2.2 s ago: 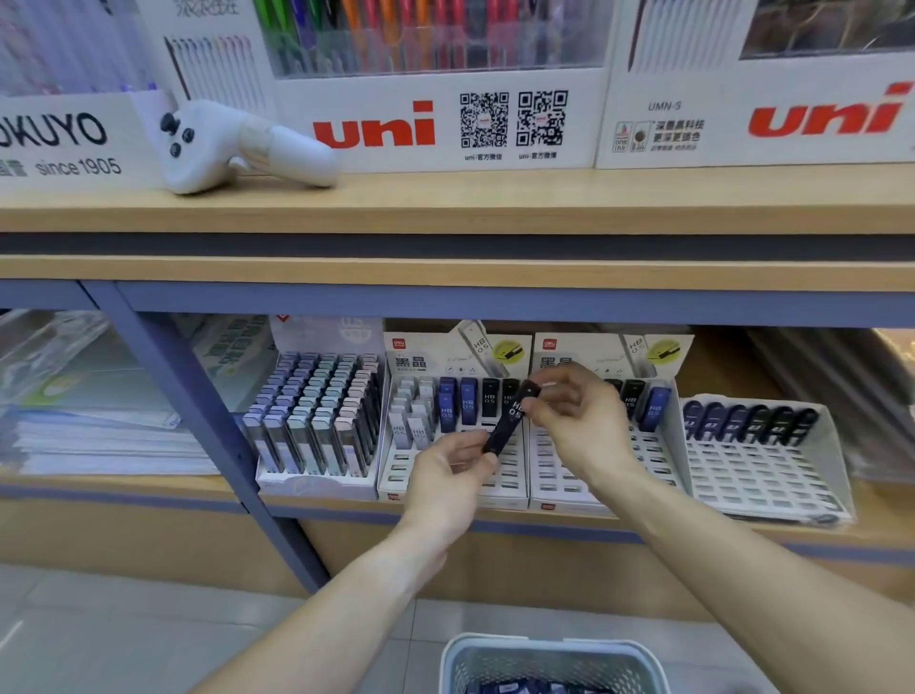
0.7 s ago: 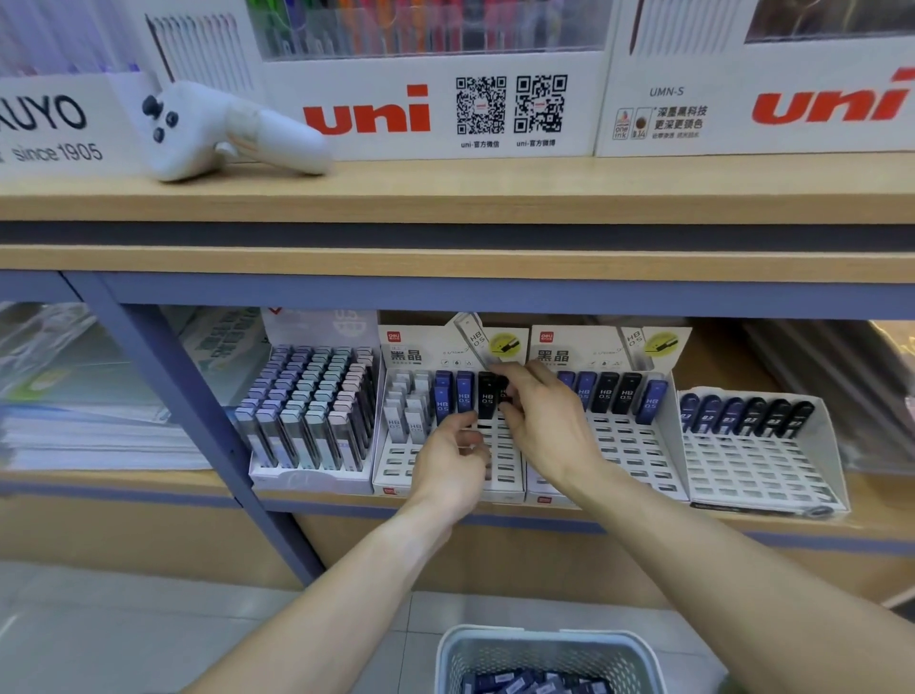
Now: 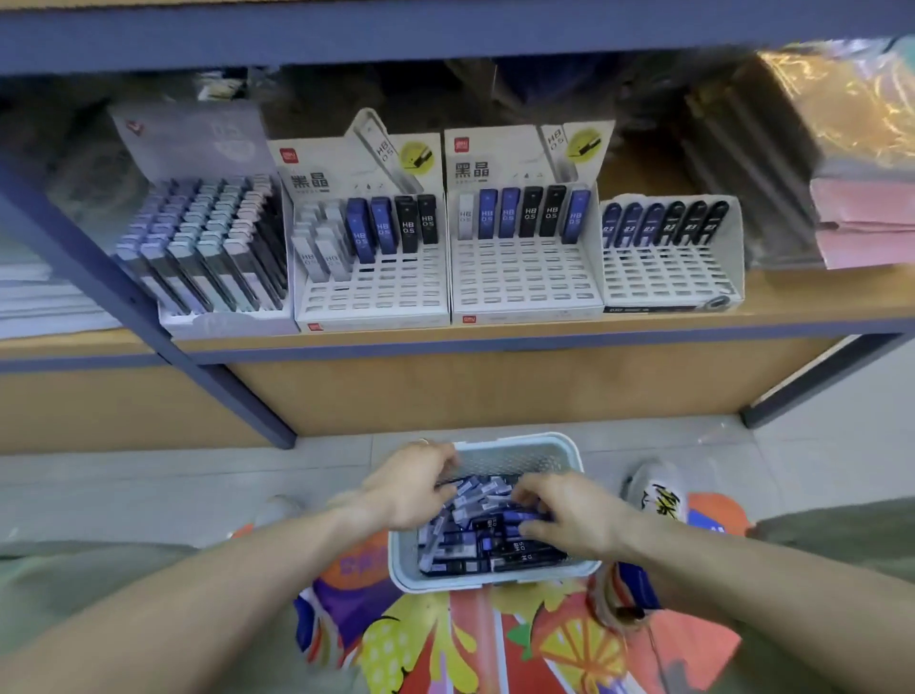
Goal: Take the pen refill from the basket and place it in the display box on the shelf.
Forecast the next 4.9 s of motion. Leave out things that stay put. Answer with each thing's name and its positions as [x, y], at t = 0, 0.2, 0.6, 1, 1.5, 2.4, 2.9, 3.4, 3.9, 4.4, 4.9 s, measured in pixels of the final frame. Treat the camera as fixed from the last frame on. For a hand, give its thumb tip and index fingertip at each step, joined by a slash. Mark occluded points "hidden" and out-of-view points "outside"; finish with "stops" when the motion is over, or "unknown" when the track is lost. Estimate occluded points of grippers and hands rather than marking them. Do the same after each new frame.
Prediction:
black lead refill case: hidden hidden hidden hidden hidden [462, 291] [449, 230] [435, 242] [417, 230] [423, 208] [425, 219]
light grey lead refill case: hidden hidden hidden hidden hidden [421, 272] [373, 228] [373, 251] [372, 249] stops
blue lead refill case: hidden hidden hidden hidden hidden [419, 329] [391, 327] [365, 325] [365, 328] [369, 314] [375, 314]
left hand: [454, 484]/[455, 464] [454, 511]/[440, 485] [481, 508]/[469, 471] [469, 518]/[480, 480] [468, 514]/[489, 485] [429, 273]/[426, 316] [403, 237]/[392, 267] [403, 254]/[395, 278] [404, 263]/[391, 278] [381, 262]/[403, 274] [384, 258]/[404, 267]
right hand: [519, 521]/[517, 493] [512, 530]/[509, 498] [510, 501]/[509, 476] [513, 502]/[505, 484] [521, 496]/[507, 477] [479, 310]/[467, 297] [425, 243]/[434, 222] [429, 229]/[434, 215] [434, 219]/[438, 183] [438, 200]/[435, 179] [438, 214]/[422, 194]

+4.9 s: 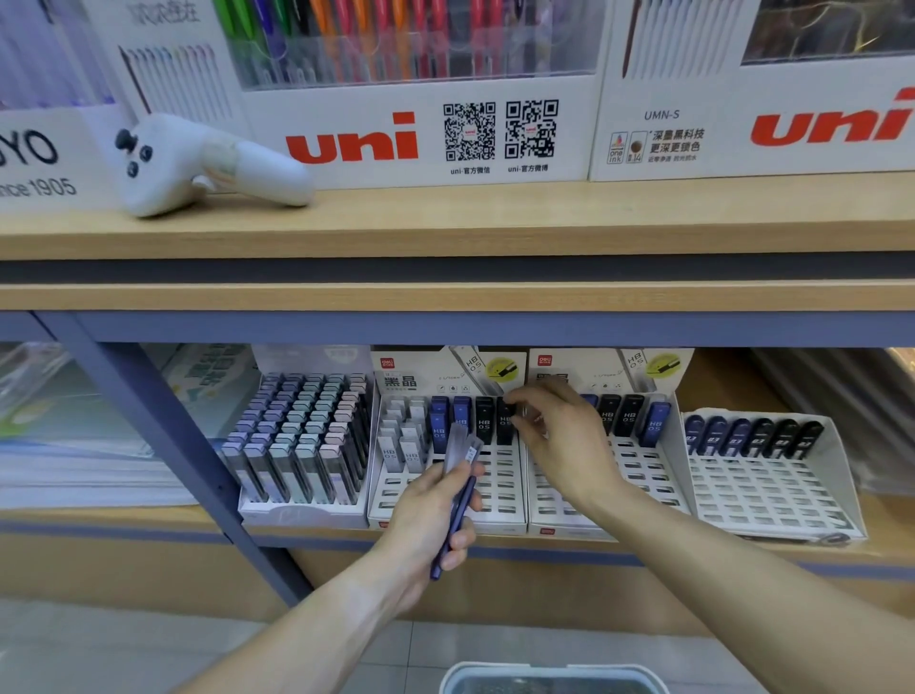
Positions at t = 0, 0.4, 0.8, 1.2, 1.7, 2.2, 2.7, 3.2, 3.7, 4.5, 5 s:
light grey lead refill case: [472, 452] [478, 453] [483, 458] [486, 460] [468, 477] [422, 436] [392, 459] stops
light grey lead refill case: [456, 448] [461, 453] [471, 448] [453, 448] [429, 464] [379, 485] [360, 490] [384, 493] [397, 468] [421, 450] [413, 458]
blue lead refill case: [453, 527] [451, 533] [454, 536] [445, 532] [424, 538] [376, 548] [357, 565] [369, 569] [385, 558] [378, 535] [382, 519]
left hand: [467, 467]/[484, 474] [476, 464]/[489, 483] [469, 464]/[497, 493] [460, 461]/[470, 493] [424, 473]/[454, 503] [361, 498]/[396, 501] [339, 511]/[370, 510] [369, 506]/[392, 512] [396, 491]/[410, 496] [368, 508]/[386, 491] [371, 501]/[383, 471]
right hand: [519, 420]/[506, 402] [488, 426]/[492, 415] [507, 428]/[501, 417] [515, 450]/[515, 425] [494, 493]/[471, 448] [423, 437]/[422, 408] [390, 452]/[380, 436] [387, 458]/[382, 453] [423, 505]/[419, 479] [431, 442]/[425, 424] [425, 451]/[402, 430]

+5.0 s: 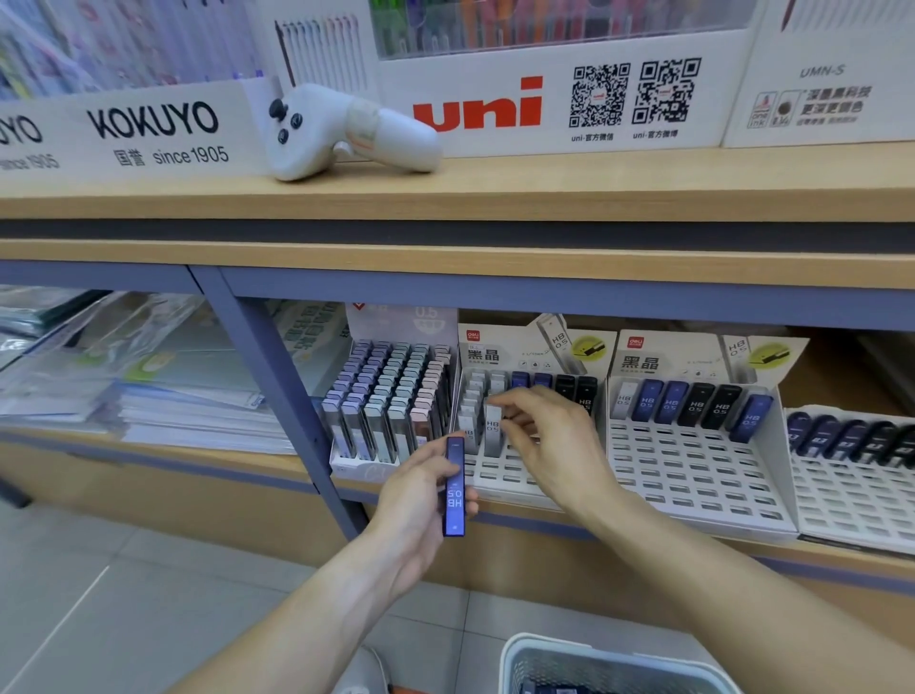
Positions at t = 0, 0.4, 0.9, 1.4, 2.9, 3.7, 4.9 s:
blue lead refill case: [455, 486] [481, 474] [551, 413] [544, 409] [534, 395] stops
left hand: [456, 466]/[467, 439] [473, 455]/[466, 447] [524, 468]/[509, 449] [519, 468]/[529, 438] outside outside outside/[656, 638]
right hand: [508, 423]/[487, 401] [516, 434]/[506, 410] [573, 404]/[593, 386] [558, 408]/[552, 390] outside outside [620, 659]/[629, 661]

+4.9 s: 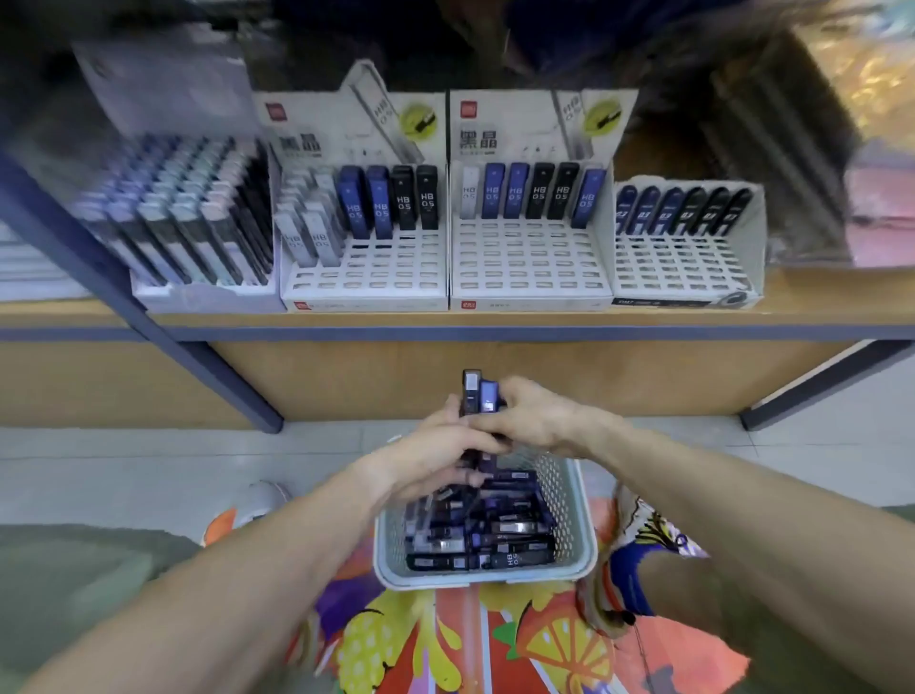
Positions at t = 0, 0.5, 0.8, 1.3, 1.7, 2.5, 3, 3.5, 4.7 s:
blue lead refill case: [489, 401] [426, 197] [402, 192] [389, 216] [379, 186] [348, 204] [341, 199] stops
blue lead refill case: hidden hidden hidden [350, 202] [323, 243] [323, 250] [358, 212] [370, 187] [354, 174]
blue lead refill case: hidden hidden [378, 205] [345, 235] [323, 255] [318, 259] [331, 253] [335, 259] [368, 235]
black lead refill case: [472, 403] [390, 217] [362, 214] [345, 233] [313, 265] [304, 264] [320, 267] [323, 277] [349, 277]
left hand: [506, 459]/[499, 405] [441, 248]/[443, 204] [407, 228]/[413, 206] [378, 231]/[383, 226] [341, 274]/[355, 266] [338, 265]/[353, 256] [353, 264]/[366, 258] [331, 267]/[369, 267] [371, 272]/[387, 268]
right hand: [462, 423]/[472, 425] [391, 230]/[402, 219] [377, 206]/[389, 179] [396, 199]/[397, 161] [397, 176]/[391, 147] [362, 199]/[339, 173] [371, 195]/[375, 166] [395, 192]/[386, 167] [359, 201]/[381, 184]

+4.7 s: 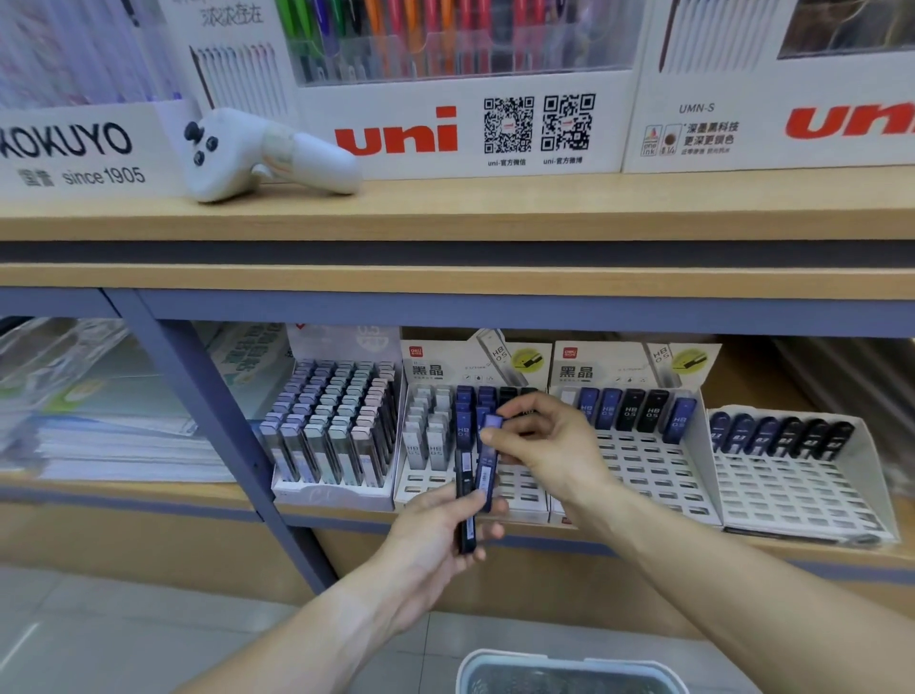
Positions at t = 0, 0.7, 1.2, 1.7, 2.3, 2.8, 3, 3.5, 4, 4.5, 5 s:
blue lead refill case: [486, 462] [486, 440] [469, 436] [461, 433] stops
black lead refill case: [465, 498] [425, 486] [447, 481] [477, 467] [514, 474] [527, 442] [527, 434] [510, 420] stops
left hand: [486, 496]/[498, 489] [434, 486]/[449, 482] [452, 488]/[442, 470] [479, 480]/[475, 459] [520, 482]/[503, 440] [509, 470]/[507, 453] [509, 470]/[505, 447] [495, 477]/[493, 447] [498, 477]/[497, 445] [545, 691]/[553, 666] outside
right hand: [481, 434]/[498, 417] [505, 429]/[497, 402] [482, 428]/[469, 413] [479, 440]/[485, 437] [519, 480]/[515, 419] [536, 439]/[551, 410] [543, 417]/[556, 400] [520, 423]/[514, 409] [527, 440]/[514, 406] outside/[596, 686] outside

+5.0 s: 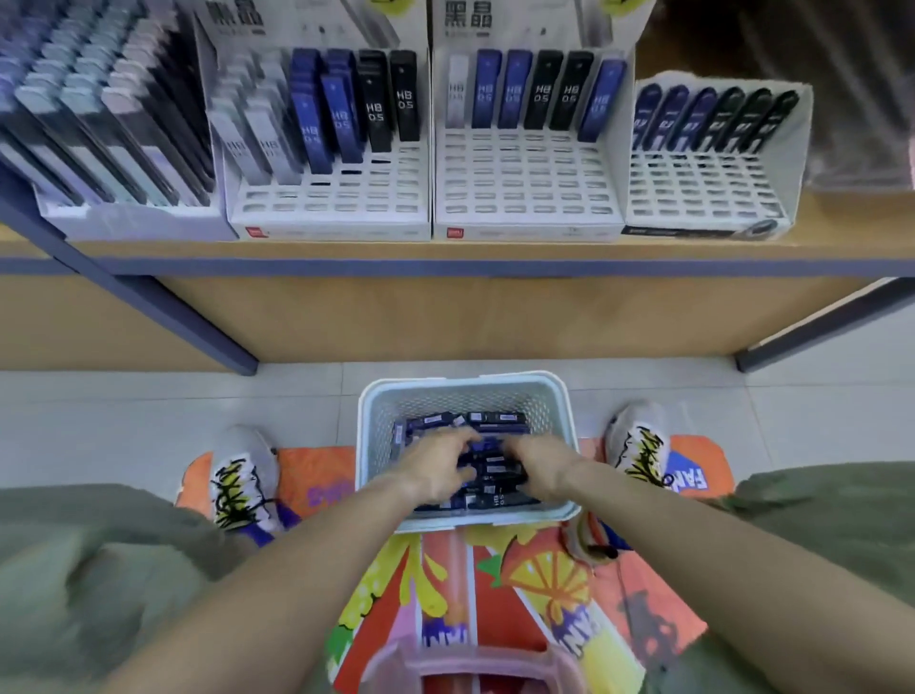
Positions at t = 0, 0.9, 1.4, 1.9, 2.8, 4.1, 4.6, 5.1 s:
black lead refill case: hidden hidden hidden [486, 398] [393, 78] [384, 146] [398, 56] [396, 85]
bunch of black lead refill cases: hidden hidden [487, 455] [472, 406] [324, 89] [274, 92] [331, 141] [337, 155]
left hand: [472, 473]/[475, 439] [486, 490]/[486, 464] [484, 469]/[465, 436] [493, 450]/[496, 426] [383, 95]/[421, 80] [317, 119]/[328, 97] [329, 141]/[371, 149] [343, 149]/[375, 142]
right hand: [527, 480]/[509, 455] [517, 494]/[499, 459] [502, 469]/[498, 453] [465, 420]/[476, 415] [381, 30]/outside [399, 151]/[341, 86] [409, 61]/outside [401, 93]/[388, 37]

